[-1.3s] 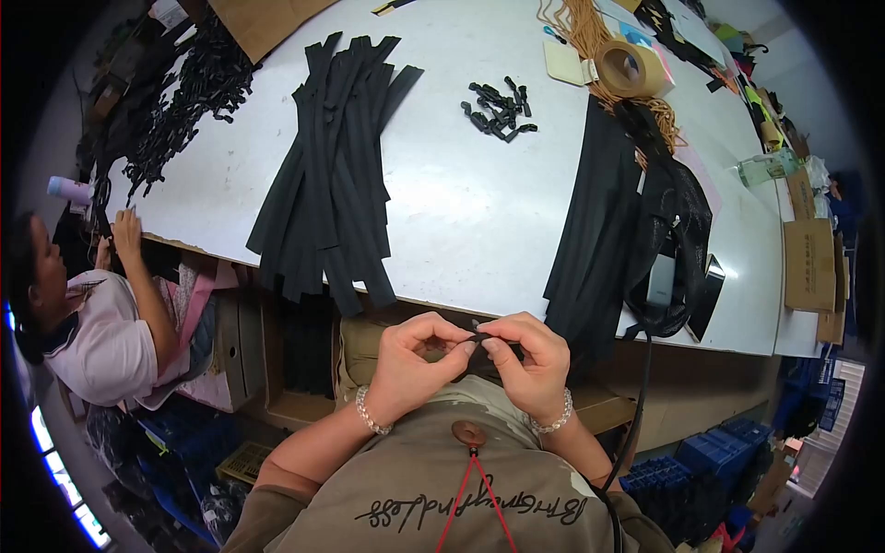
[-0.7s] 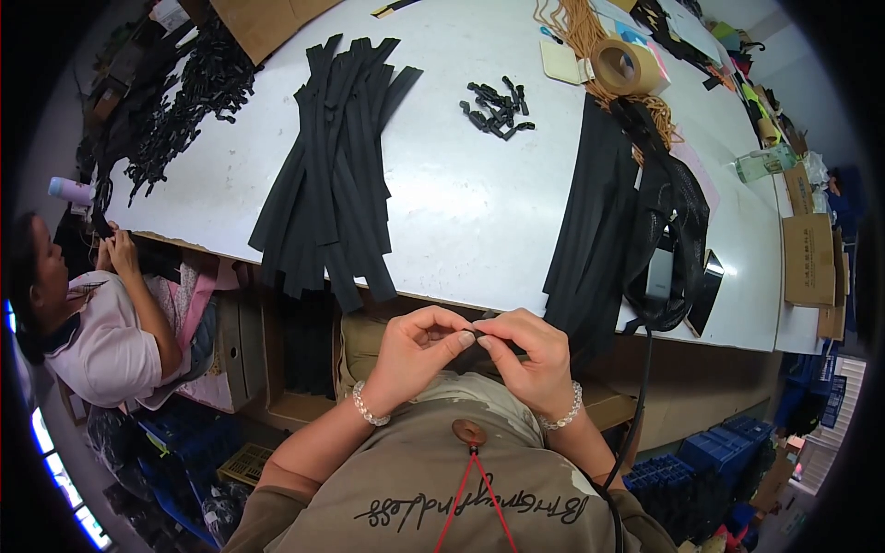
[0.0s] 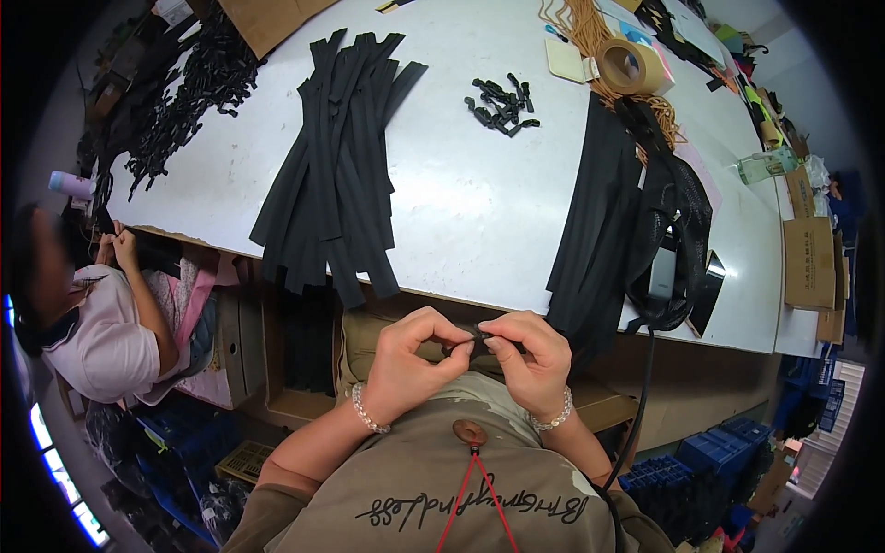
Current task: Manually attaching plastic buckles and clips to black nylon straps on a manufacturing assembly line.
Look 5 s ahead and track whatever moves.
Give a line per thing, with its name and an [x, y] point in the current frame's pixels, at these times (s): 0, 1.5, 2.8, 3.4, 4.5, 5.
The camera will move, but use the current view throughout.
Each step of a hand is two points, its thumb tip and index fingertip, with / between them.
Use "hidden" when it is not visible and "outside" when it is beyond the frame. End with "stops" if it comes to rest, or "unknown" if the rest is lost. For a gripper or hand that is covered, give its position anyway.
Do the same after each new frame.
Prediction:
black nylon zipper strap: [478, 351] [471, 364] [463, 354] [461, 341] [464, 331] [466, 339]
small black slider clip: [478, 336] [476, 339] [468, 325] [465, 311] [466, 318] [468, 329]
left hand: [464, 348]/[461, 343] [468, 350]/[463, 346] [460, 334]/[460, 334] [455, 318]/[455, 315] [455, 324]/[455, 317] [459, 334]/[457, 328]
right hand: [495, 338]/[491, 325] [493, 343]/[487, 333] [477, 335]/[474, 333] [478, 319]/[474, 316] [478, 324]/[476, 321] [478, 336]/[482, 329]

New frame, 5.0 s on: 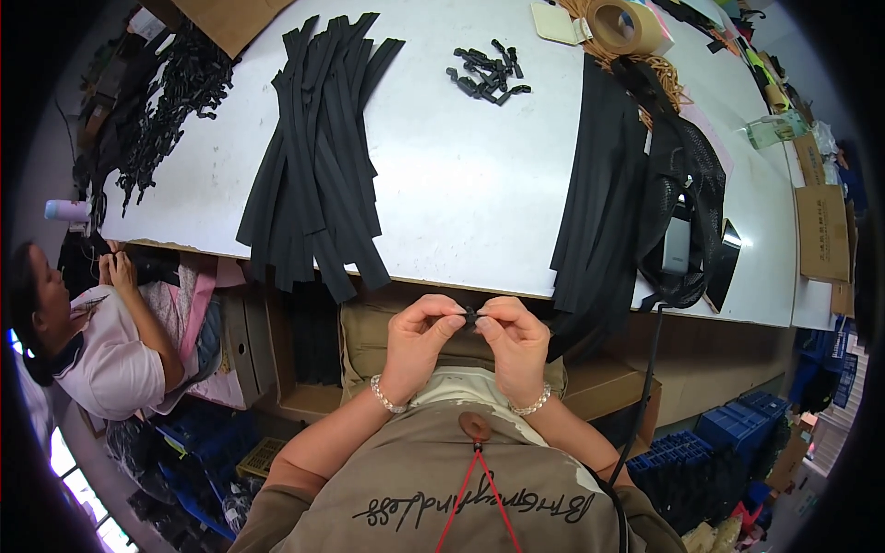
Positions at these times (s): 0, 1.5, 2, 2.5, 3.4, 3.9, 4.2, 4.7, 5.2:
black nylon zipper strap: [469, 326] [480, 324] [479, 323] [472, 324] [482, 335] stops
small black slider clip: [470, 315] [475, 309] [477, 311] [465, 302] [491, 291] [468, 298] [453, 303] [481, 306] [481, 310]
left hand: [461, 321]/[458, 315] [464, 324]/[468, 317] [464, 319]/[468, 313] [462, 329]/[459, 318] [488, 332]/[487, 319] [479, 335]/[479, 324] [470, 332]/[476, 325] [477, 330]/[476, 323] [475, 330]/[470, 333]
right hand: [482, 322]/[485, 315] [475, 332]/[484, 333] [475, 326]/[487, 333] [473, 330]/[478, 321] [489, 321]/[485, 306] [486, 330]/[482, 311] [486, 326]/[478, 308] [493, 311]/[481, 299] [486, 313]/[477, 300]

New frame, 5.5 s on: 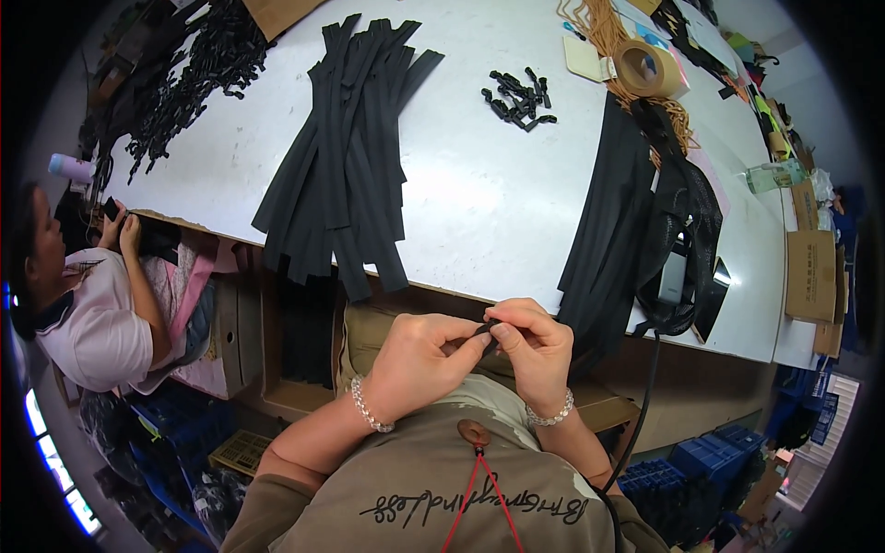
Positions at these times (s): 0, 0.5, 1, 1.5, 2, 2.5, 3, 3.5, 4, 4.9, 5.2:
black nylon zipper strap: [488, 346] [489, 347] [486, 343] [483, 346] [481, 358] [479, 362] [476, 366] [481, 358] [474, 336] [474, 339] [479, 344]
small black slider clip: [492, 324] [490, 325] [501, 322] [485, 318] [485, 333] [486, 339] [482, 345] [486, 337] [478, 309] [476, 316] [484, 314]
left hand: [484, 340]/[476, 338] [486, 341]/[477, 338] [477, 335]/[483, 325] [469, 322]/[479, 308] [474, 337]/[485, 324] [476, 342]/[485, 331] [474, 350]/[480, 341] [472, 353]/[474, 336] [468, 313]/[470, 311] [466, 310]/[470, 311] [471, 330]/[472, 323]
right hand: [495, 328]/[493, 314] [493, 330]/[491, 316] [497, 333]/[505, 313] [497, 336]/[498, 336] [495, 347]/[499, 355] [493, 350]/[501, 360] [489, 352]/[493, 359] [495, 351]/[495, 347] [487, 320]/[487, 317] [491, 314]/[490, 314] [493, 333]/[494, 327]

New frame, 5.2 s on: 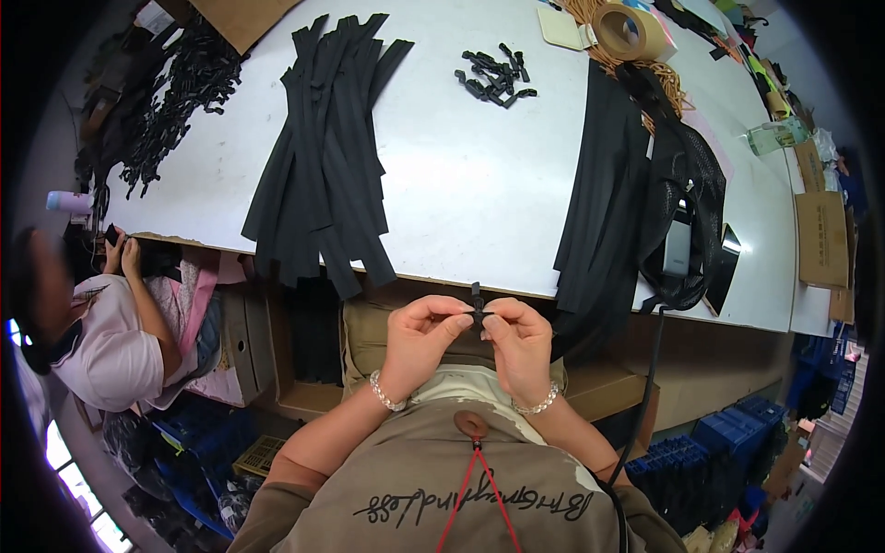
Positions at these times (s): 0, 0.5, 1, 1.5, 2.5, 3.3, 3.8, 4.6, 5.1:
black nylon zipper strap: [474, 332] [477, 336] [478, 332] [481, 343] [483, 361] [480, 341] [487, 329] [475, 348] [484, 349]
small black slider clip: [477, 300] [483, 308] [475, 318] [473, 322] [487, 322] [482, 312] [506, 312] [490, 315] [480, 318]
left hand: [466, 318]/[466, 310] [469, 329]/[468, 318] [476, 338]/[473, 326] [480, 352]/[477, 343] [481, 353]/[480, 345] [473, 345]/[472, 331] [474, 336]/[482, 317] [463, 317]/[475, 306] [465, 317]/[479, 311]
right hand: [488, 320]/[489, 312] [491, 330]/[494, 321] [487, 330]/[485, 319] [490, 341]/[490, 331] [491, 346]/[494, 333] [489, 341]/[495, 329] [489, 339]/[490, 336] [488, 333]/[490, 340] [491, 328]/[498, 341]

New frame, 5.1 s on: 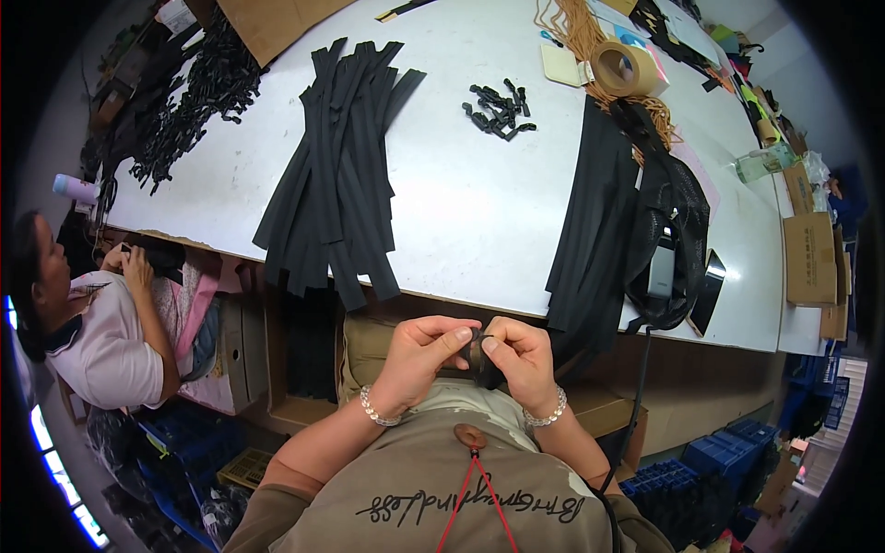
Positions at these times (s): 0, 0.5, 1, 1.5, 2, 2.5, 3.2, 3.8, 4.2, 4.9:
black nylon zipper strap: [480, 362] [475, 365] [475, 365] [475, 355] [469, 340] [470, 338] [470, 344] [476, 349] [476, 345] [479, 356]
left hand: [463, 332]/[476, 327] [466, 340]/[475, 337] [469, 340]/[476, 339] [470, 350]/[476, 334] [461, 324]/[463, 321] [462, 317]/[466, 315] [463, 327]/[464, 323] [467, 347]/[467, 336] [473, 353]/[468, 342] [476, 359]/[476, 351]
right hand: [487, 342]/[493, 356] [482, 349]/[494, 361] [485, 349]/[490, 358] [486, 344]/[489, 349] [480, 326]/[479, 322] [482, 320]/[482, 320] [485, 332]/[485, 328] [487, 347]/[491, 338] [482, 351]/[482, 332] [484, 354]/[482, 340]

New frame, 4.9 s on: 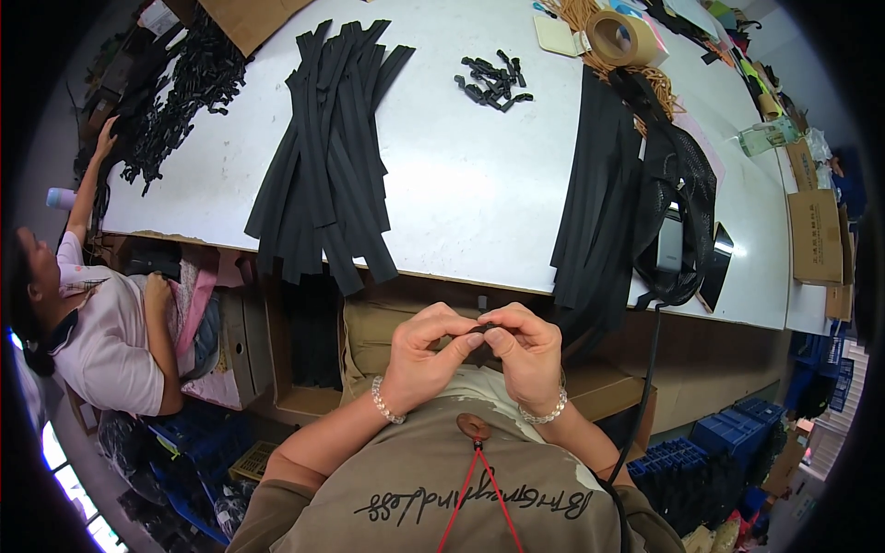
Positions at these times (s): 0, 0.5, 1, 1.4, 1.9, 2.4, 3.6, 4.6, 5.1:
black nylon zipper strap: [483, 337] [481, 344] [481, 333] [478, 346] [484, 358] [487, 329] stops
left hand: [480, 340]/[479, 332] [475, 342]/[477, 333] [472, 335]/[471, 323] [471, 326]/[479, 307] [469, 318]/[485, 314] [466, 312]/[480, 305] [473, 327]/[471, 310] [474, 333]/[474, 323] [474, 331]/[476, 322]
right hand: [488, 335]/[486, 320] [486, 339]/[486, 321] [489, 331]/[493, 313] [483, 330]/[487, 330] [481, 329]/[485, 339] [476, 329]/[489, 334] [492, 318]/[495, 308] [488, 321]/[486, 306] [488, 322]/[482, 309]

